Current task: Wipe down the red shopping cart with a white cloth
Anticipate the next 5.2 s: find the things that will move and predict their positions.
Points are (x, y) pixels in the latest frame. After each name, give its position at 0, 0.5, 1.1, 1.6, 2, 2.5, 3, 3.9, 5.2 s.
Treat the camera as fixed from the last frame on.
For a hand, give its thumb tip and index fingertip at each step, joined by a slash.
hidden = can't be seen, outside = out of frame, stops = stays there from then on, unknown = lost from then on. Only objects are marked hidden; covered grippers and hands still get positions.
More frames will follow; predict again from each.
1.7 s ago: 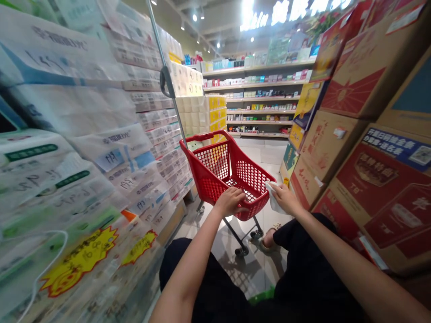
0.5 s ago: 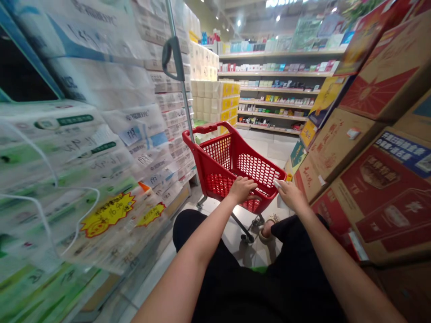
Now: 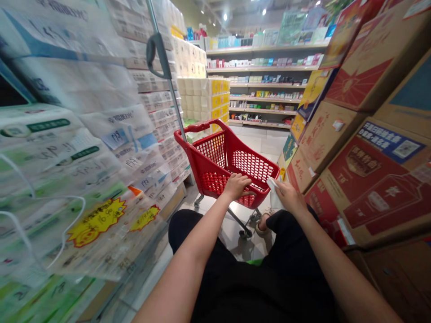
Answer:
white cloth: (273, 187) (265, 191) (267, 188) (264, 190) (275, 183) (263, 188) (265, 180) (244, 169) (260, 171)
left hand: (255, 194)/(248, 186) (257, 194)/(249, 186) (256, 196)/(250, 187) (254, 195)/(247, 186) (255, 193)/(247, 185) (256, 190)/(249, 182) (237, 172)/(234, 168) (240, 176)/(242, 165) (242, 181)/(244, 166)
right hand: (275, 187)/(272, 178) (267, 192)/(262, 183) (268, 194)/(262, 185) (267, 192)/(261, 183) (277, 181)/(272, 173) (264, 191)/(259, 182) (267, 183)/(262, 176) (249, 177)/(242, 167) (262, 179)/(257, 169)

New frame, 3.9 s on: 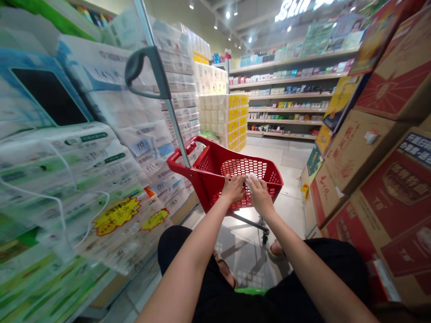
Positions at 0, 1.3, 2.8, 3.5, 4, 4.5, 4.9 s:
red shopping cart: (229, 179) (231, 178) (231, 178) (232, 180) (234, 179) (235, 181) (239, 182)
white cloth: (249, 181) (267, 185) (282, 190) (282, 189) (239, 182) (275, 187) (245, 182)
left hand: (245, 189)/(248, 177) (247, 194)/(249, 179) (247, 195)/(250, 179) (233, 186)/(237, 176) (229, 181)/(229, 178) (232, 185)/(231, 179) (236, 183)/(238, 180)
right hand: (254, 191)/(247, 179) (268, 194)/(264, 183) (285, 197)/(280, 184) (287, 199)/(279, 184) (247, 193)/(239, 178) (277, 197)/(272, 183) (249, 194)/(241, 179)

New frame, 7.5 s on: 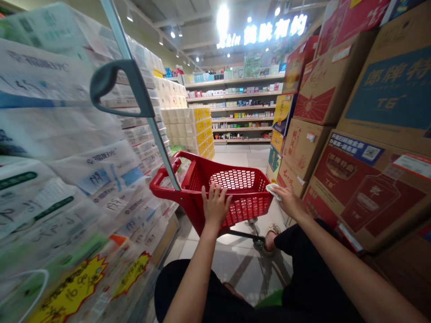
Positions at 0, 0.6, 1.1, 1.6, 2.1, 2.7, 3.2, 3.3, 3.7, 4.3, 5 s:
red shopping cart: (217, 194) (222, 198) (226, 192) (226, 187) (226, 185) (229, 187) (229, 185) (229, 185) (231, 185) (232, 186) (238, 186)
white cloth: (272, 190) (272, 193) (270, 191) (265, 192) (248, 202) (249, 203) (250, 205) (245, 205) (255, 201) (247, 210) (250, 199)
left hand: (232, 197)/(229, 190) (273, 203)/(267, 194) (259, 205)/(256, 207) (231, 204)/(233, 205) (240, 213)/(237, 211) (237, 214)/(231, 218) (232, 213)/(230, 208) (239, 215)/(237, 205) (242, 216)/(240, 208) (229, 218)/(229, 213) (235, 211)/(229, 215)
right hand: (281, 198)/(270, 189) (276, 194)/(270, 192) (274, 193)/(266, 190) (272, 199)/(260, 192) (257, 209)/(245, 202) (256, 206)/(247, 204) (254, 212)/(245, 201) (252, 216)/(243, 204) (261, 205)/(251, 198) (250, 213)/(243, 208) (249, 197)/(243, 194)

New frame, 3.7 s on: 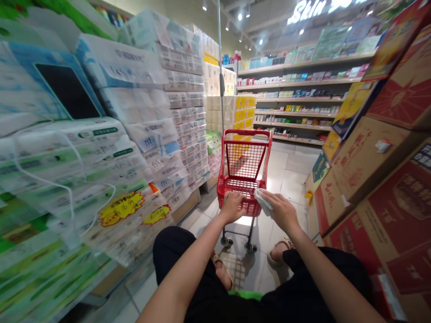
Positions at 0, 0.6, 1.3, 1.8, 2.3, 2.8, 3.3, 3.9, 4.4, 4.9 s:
red shopping cart: (244, 176) (245, 177) (249, 178) (248, 174) (243, 162) (238, 157) (240, 163) (241, 172) (237, 179) (231, 178)
white cloth: (262, 199) (251, 204) (258, 195) (252, 189) (257, 165) (251, 159) (265, 159) (234, 183) (251, 184) (251, 181)
left hand: (245, 209)/(246, 200) (233, 206)/(234, 201) (237, 200)/(232, 202) (236, 203)/(232, 204) (230, 186)/(224, 187) (226, 179)/(226, 180) (230, 181)/(228, 183) (229, 191)/(227, 188) (225, 198)/(221, 198) (222, 199)/(219, 198)
right hand: (268, 205)/(259, 194) (253, 208)/(247, 200) (258, 193)/(253, 188) (256, 191)/(247, 183) (258, 169)/(254, 162) (255, 165)/(247, 158) (265, 161)/(262, 157) (234, 186)/(231, 182) (251, 182)/(247, 178) (251, 180)/(249, 176)

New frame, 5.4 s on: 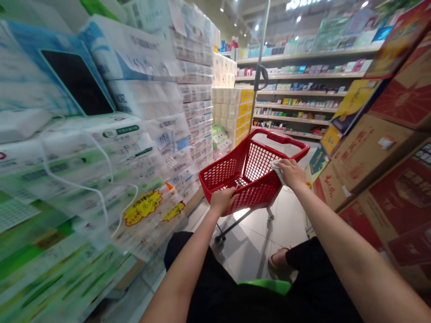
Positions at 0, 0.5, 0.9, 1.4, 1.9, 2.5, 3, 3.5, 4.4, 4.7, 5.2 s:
red shopping cart: (249, 174) (248, 174) (243, 172) (240, 175) (241, 173) (250, 172) (252, 171) (253, 170) (256, 171) (256, 170) (253, 170)
white cloth: (277, 170) (257, 180) (267, 172) (270, 170) (252, 177) (269, 170) (251, 185) (254, 181) (259, 182) (286, 165) (255, 180)
left hand: (239, 194)/(235, 193) (238, 194)/(233, 193) (239, 193)/(235, 191) (237, 194)/(233, 191) (237, 193)/(234, 191) (241, 194)/(236, 193) (240, 194)/(236, 193) (242, 193)/(238, 192) (238, 192)/(235, 191) (232, 190)/(237, 181) (241, 194)/(243, 181)
right hand: (280, 168)/(275, 164) (258, 181)/(252, 177) (268, 172)/(263, 168) (271, 171)/(266, 168) (252, 182)/(248, 178) (271, 172)/(265, 169) (252, 187)/(245, 183) (256, 184)/(250, 179) (260, 183)/(253, 177) (288, 169)/(282, 161) (258, 183)/(250, 176)

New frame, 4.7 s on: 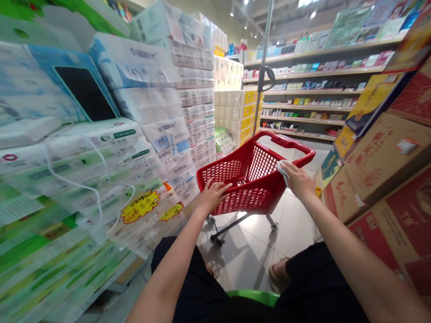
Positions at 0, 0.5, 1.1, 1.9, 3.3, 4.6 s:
red shopping cart: (252, 175) (248, 175) (242, 177) (237, 176) (243, 175) (247, 175)
white cloth: (284, 170) (250, 185) (251, 187) (246, 186) (247, 187) (254, 186)
left hand: (226, 195)/(232, 185) (235, 199)/(237, 186) (235, 199)/(236, 185) (233, 198)/(233, 184) (225, 197)/(221, 195) (230, 197)/(225, 195)
right hand: (286, 174)/(280, 166) (253, 188)/(245, 180) (251, 185)/(244, 179) (247, 185)/(241, 179) (249, 189)/(240, 181) (258, 187)/(249, 180)

